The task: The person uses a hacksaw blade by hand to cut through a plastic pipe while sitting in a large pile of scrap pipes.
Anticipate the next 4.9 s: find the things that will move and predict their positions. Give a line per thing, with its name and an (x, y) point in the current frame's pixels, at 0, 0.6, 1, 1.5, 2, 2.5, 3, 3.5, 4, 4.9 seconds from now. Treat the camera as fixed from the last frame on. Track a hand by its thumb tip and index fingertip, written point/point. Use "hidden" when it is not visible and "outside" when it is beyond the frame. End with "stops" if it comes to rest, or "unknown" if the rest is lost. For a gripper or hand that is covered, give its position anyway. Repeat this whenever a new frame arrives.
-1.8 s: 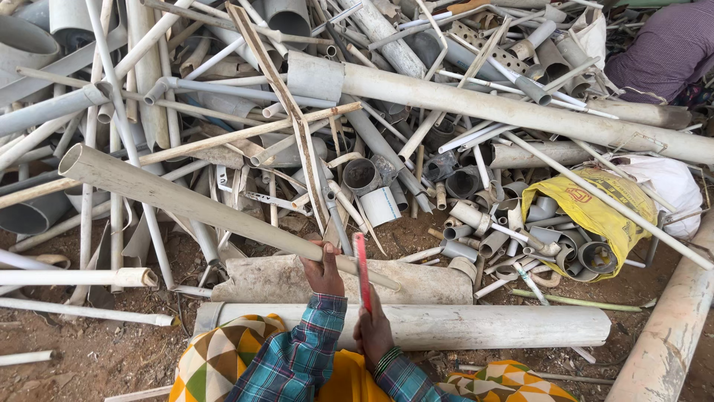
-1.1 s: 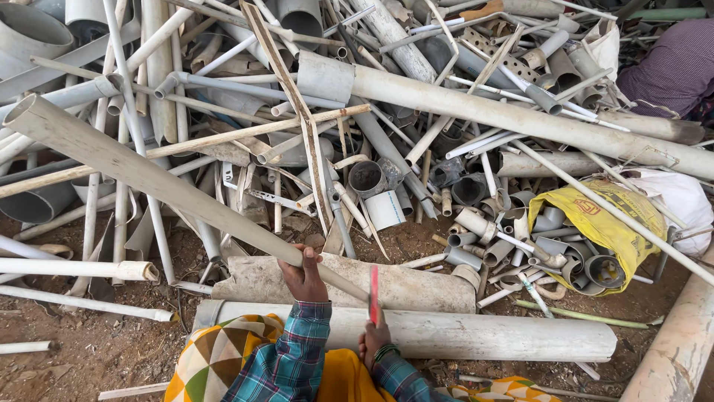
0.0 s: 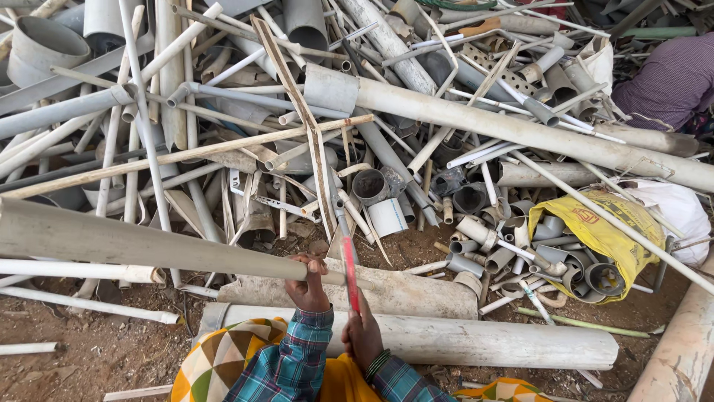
long beige plastic pipe: (173, 251) (183, 259) (182, 255) (188, 255) (190, 251) (189, 250) (189, 251) (189, 247) (185, 247) (182, 249)
red hacksaw blade with handle: (351, 281) (346, 286) (337, 285) (350, 282) (356, 285) (362, 285) (372, 290) (378, 291) (378, 292) (355, 284)
left hand: (313, 261)/(311, 264) (310, 258)/(314, 264) (308, 258)/(310, 262) (320, 258)/(316, 259) (309, 255)/(302, 256) (304, 251)/(301, 252) (310, 253)/(304, 254) stops
right hand: (355, 314)/(358, 292) (348, 318)/(354, 295) (342, 319)/(347, 292) (351, 315)/(360, 292) (353, 320)/(361, 298) (358, 315)/(367, 295) (364, 315)/(375, 298) (368, 313)/(380, 297) (369, 314)/(382, 299) (349, 316)/(359, 296)

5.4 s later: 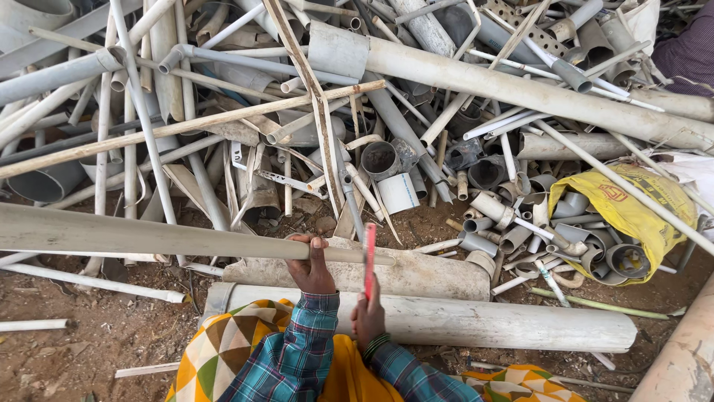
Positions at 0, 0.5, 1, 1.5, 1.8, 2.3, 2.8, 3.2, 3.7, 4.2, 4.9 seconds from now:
long beige plastic pipe: (178, 240) (223, 258) (230, 266) (224, 263) (219, 264) (193, 261) (185, 273) (205, 281) (250, 310) (266, 315) (233, 307)
red hacksaw blade with handle: (369, 265) (375, 268) (388, 278) (390, 278) (324, 266) (335, 268) (347, 277) (354, 286) (354, 286) (343, 285) (381, 294)
left hand: (315, 240)/(309, 239) (302, 244)/(295, 246) (290, 243)/(287, 250) (291, 244)/(289, 248) (302, 245)/(303, 250) (312, 244)/(312, 250) (328, 252)/(327, 256) (331, 260)/(330, 266) (346, 278)/(345, 282) (335, 284)/(334, 288) (324, 273)/(323, 279)
right hand: (364, 297)/(373, 276) (369, 296)/(379, 277) (380, 297)/(389, 285) (378, 295)/(388, 282) (338, 304)/(344, 277) (345, 300)/(353, 274) (357, 308)/(363, 284) (359, 323)/(367, 298) (361, 322)/(367, 295) (354, 316)/(360, 287) (374, 314)/(382, 298)

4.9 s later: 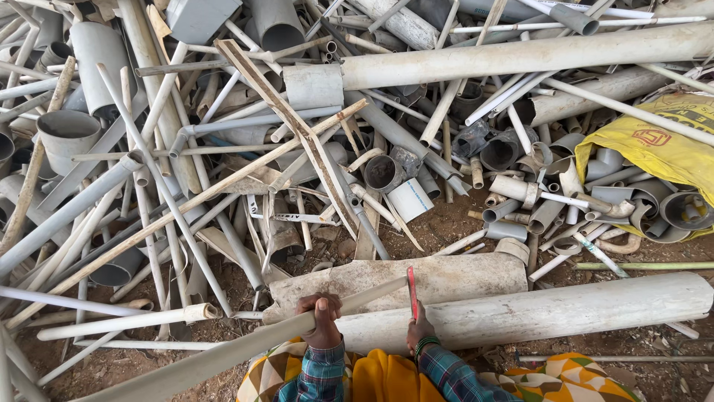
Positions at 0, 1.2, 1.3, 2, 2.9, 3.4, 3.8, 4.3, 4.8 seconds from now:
long beige plastic pipe: (240, 349) (274, 354) (263, 351) (295, 357) (295, 360) (266, 358) (247, 360) (214, 353) (225, 351)
red hacksaw blade with handle: (413, 297) (349, 301) (388, 292) (382, 292) (402, 294) (404, 290) (413, 297) (400, 287) (381, 285)
left hand: (322, 299)/(324, 305) (329, 309)/(331, 314) (321, 308)/(322, 311) (333, 319)/(333, 323) (339, 318)/(338, 324) (323, 311)/(325, 315) (318, 307)/(319, 312) (328, 292)/(326, 295) (329, 293)/(329, 294)
right hand: (408, 319)/(415, 301) (370, 332)/(373, 301) (390, 318)/(397, 292) (383, 326)/(390, 296) (396, 324)/(405, 297) (395, 321)/(405, 295) (405, 321)/(416, 299) (393, 318)/(406, 292) (380, 322)/(390, 293)

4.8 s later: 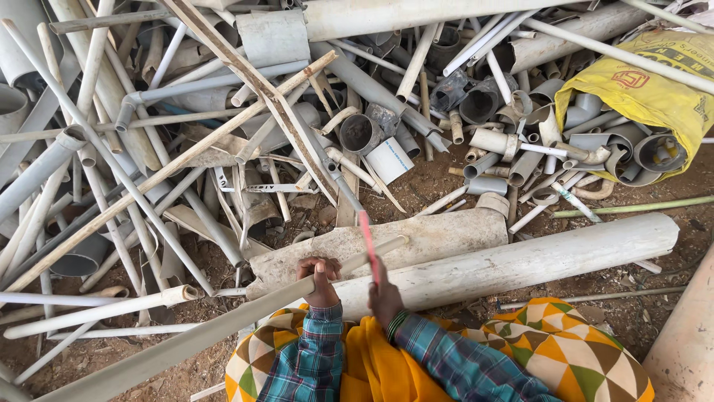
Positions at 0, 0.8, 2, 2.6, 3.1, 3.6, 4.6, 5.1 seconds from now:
long beige plastic pipe: (218, 328) (203, 324) (219, 312) (208, 310) (213, 308) (218, 309) (210, 333) (248, 274)
red hacksaw blade with handle: (370, 250) (405, 258) (361, 259) (405, 260) (408, 261) (404, 258) (381, 245) (403, 227)
left hand: (320, 262)/(320, 263) (337, 259)/(332, 258) (338, 261)/(338, 260) (328, 255)/(329, 256) (330, 256)/(330, 256) (336, 256)/(335, 257) (343, 257)/(339, 243) (340, 225)/(331, 195)
right hand: (371, 285)/(380, 257) (396, 280)/(407, 260) (371, 292)/(375, 263) (393, 281)/(406, 256) (397, 283)/(408, 262) (397, 283)/(406, 267) (386, 279)/(392, 251) (409, 265)/(411, 233)

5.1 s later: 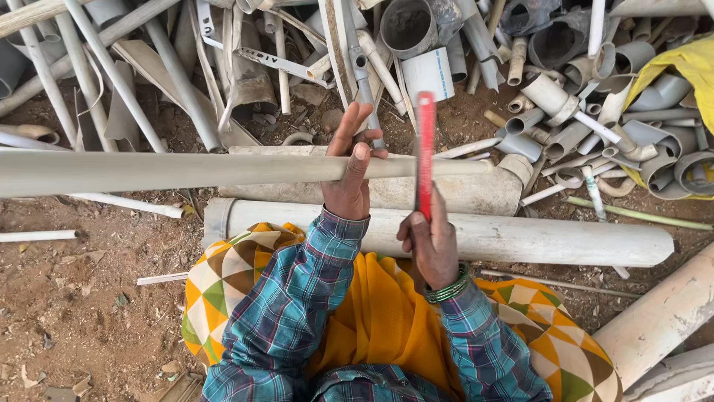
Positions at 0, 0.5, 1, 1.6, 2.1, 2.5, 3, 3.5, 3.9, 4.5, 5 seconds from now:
long beige plastic pipe: (229, 170) (307, 152) (343, 160) (342, 165) (347, 162) (347, 155) (305, 142) (257, 178) (204, 200) (177, 216) (168, 213)
red hacksaw blade with handle: (424, 164) (391, 187) (397, 194) (393, 189) (397, 189) (406, 189) (398, 176) (393, 182) (367, 187) (374, 192) (393, 192)
left hand: (363, 140)/(355, 99) (365, 149)/(362, 140) (368, 149)/(367, 138) (369, 148)/(364, 135) (372, 146)/(369, 133) (373, 139)/(369, 131) (390, 150)/(383, 136) (321, 143)/(307, 119) (323, 164)/(319, 152) (314, 171)/(311, 163) (314, 173)/(311, 166)
right hand: (418, 208)/(429, 173) (511, 273)/(466, 254) (530, 308)/(488, 273) (529, 318)/(497, 275) (506, 323)/(481, 277) (476, 311)/(460, 270) (416, 224)/(435, 196) (393, 235)/(410, 207) (371, 233)/(381, 207) (371, 227)/(384, 199) (379, 219)/(394, 195)

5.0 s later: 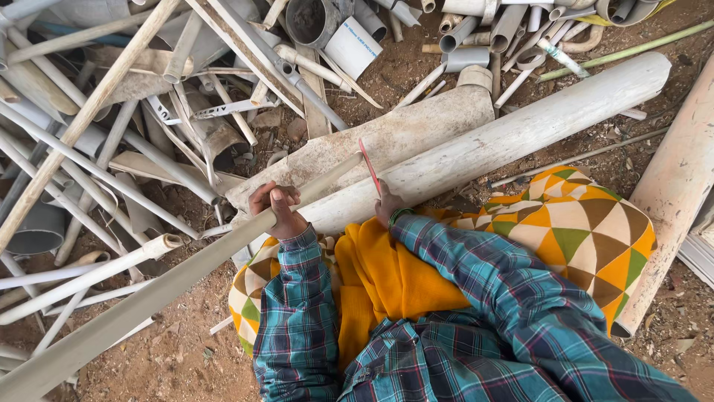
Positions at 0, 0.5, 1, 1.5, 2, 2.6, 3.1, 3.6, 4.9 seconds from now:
long beige plastic pipe: (178, 278) (178, 281) (181, 277) (183, 268) (184, 263) (182, 263) (178, 262) (200, 266) (176, 213)
red hacksaw blade with handle: (371, 171) (357, 175) (334, 174) (315, 180) (308, 188) (385, 170) (386, 167) (370, 168) (375, 162)
left hand: (276, 195)/(273, 189) (275, 194)/(270, 187) (282, 193)/(278, 187) (295, 188)/(275, 173) (295, 185)/(271, 167) (297, 184)/(271, 165) (302, 181)/(276, 160) (307, 184)/(285, 162) (296, 179)/(268, 161)
right hand: (370, 199)/(375, 172) (365, 206)/(367, 178) (349, 217)/(352, 186) (346, 223)/(345, 193) (345, 227)/(342, 199) (375, 196)/(381, 179) (381, 192)/(388, 180) (368, 200)/(375, 185) (374, 194)/(381, 178)

